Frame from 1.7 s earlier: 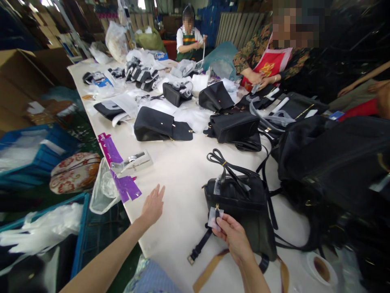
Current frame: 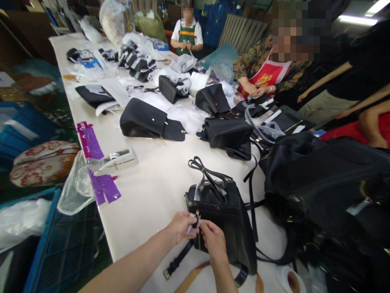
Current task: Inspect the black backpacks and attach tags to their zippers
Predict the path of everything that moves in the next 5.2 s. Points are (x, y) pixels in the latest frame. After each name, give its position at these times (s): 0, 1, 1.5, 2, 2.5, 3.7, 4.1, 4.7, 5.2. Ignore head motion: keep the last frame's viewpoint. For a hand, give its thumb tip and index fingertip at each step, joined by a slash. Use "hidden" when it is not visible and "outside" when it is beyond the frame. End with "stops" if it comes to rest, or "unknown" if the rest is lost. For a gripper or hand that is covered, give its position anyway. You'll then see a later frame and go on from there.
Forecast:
small translucent zipper tag: (193, 225) (192, 227) (194, 232) (194, 233) (194, 235) hidden hidden (197, 232) (195, 226)
right hand: (199, 220)/(197, 224) (197, 219)/(197, 227) (197, 224)/(198, 232) (194, 229)/(195, 230) (200, 228)/(195, 232) unknown

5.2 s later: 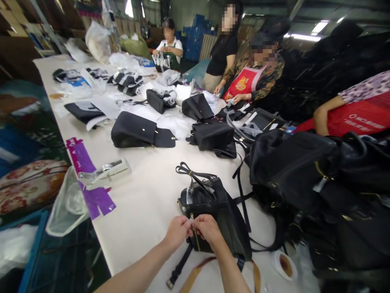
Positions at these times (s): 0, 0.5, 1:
left hand: (192, 223)/(191, 231) (193, 222)/(191, 225) (193, 229)/(187, 220)

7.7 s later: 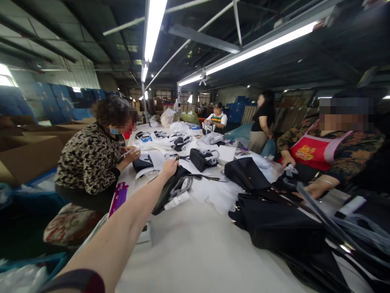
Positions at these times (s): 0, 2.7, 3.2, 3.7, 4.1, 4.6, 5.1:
black backpack with gold buckle: (299, 262) (273, 236) (285, 228) (309, 229) (315, 231) (312, 232) (296, 264)
black leather backpack: (280, 224) (280, 224) (286, 206) (297, 198) (303, 199) (304, 203) (298, 227)
left hand: (182, 164)/(180, 162) (214, 284)/(229, 273) (214, 284)/(228, 272) (215, 281)/(230, 270) (215, 282)/(231, 270) (214, 283)/(230, 271) (215, 286)/(228, 272)

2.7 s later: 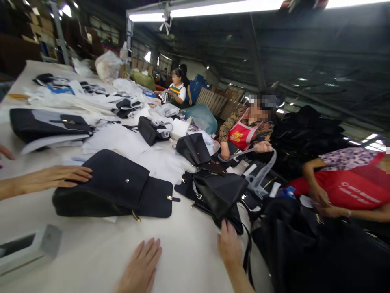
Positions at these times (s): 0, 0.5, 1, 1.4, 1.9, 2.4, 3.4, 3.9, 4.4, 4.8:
black backpack with gold buckle: (207, 203) (215, 195) (230, 193) (233, 193) (231, 194) (217, 219) (220, 220) (220, 220) (232, 224) (226, 227)
black leather backpack: (221, 190) (221, 178) (229, 170) (232, 171) (232, 173) (224, 192) (224, 192) (224, 192) (224, 192) (226, 186)
left hand: (147, 266)/(164, 249) (146, 267)/(164, 248) (148, 265)/(166, 248) (148, 265)/(167, 248) (147, 267)/(166, 248) (147, 268)/(164, 249) (149, 265)/(162, 248) outside/(154, 286) (221, 234)/(228, 227) (226, 199)/(237, 197)
right hand: (222, 236)/(222, 226) (230, 205)/(231, 204) (239, 191)/(242, 190) (243, 189)/(245, 191) (242, 193)/(242, 194) (235, 231)/(231, 226) unknown

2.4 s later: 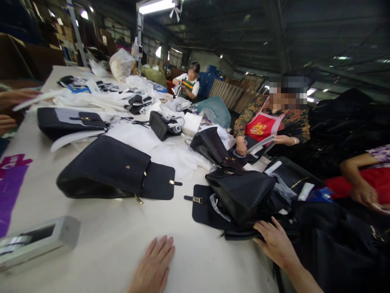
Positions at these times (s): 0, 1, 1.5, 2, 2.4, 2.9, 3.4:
black backpack with gold buckle: (235, 221) (239, 222) (239, 222) (253, 228) (245, 231) outside outside
black leather backpack: (243, 193) (243, 193) (243, 193) (243, 193) (245, 184) (241, 193) (238, 201)
left hand: (160, 267)/(176, 248) (161, 264)/(175, 247) outside/(167, 287) (241, 240)/(250, 232) (246, 200)/(260, 198) (238, 214)/(252, 217) (192, 282)/(210, 275)

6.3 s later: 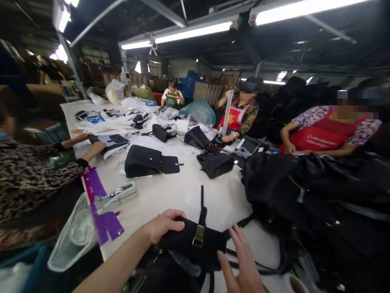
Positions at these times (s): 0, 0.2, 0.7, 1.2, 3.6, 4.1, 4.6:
black backpack with gold buckle: (183, 256) (180, 275) (176, 285) (168, 291) (179, 283) outside outside
left hand: (186, 227)/(184, 223) (185, 238)/(187, 233) (197, 277)/(195, 273) outside (214, 256)/(220, 253) outside outside

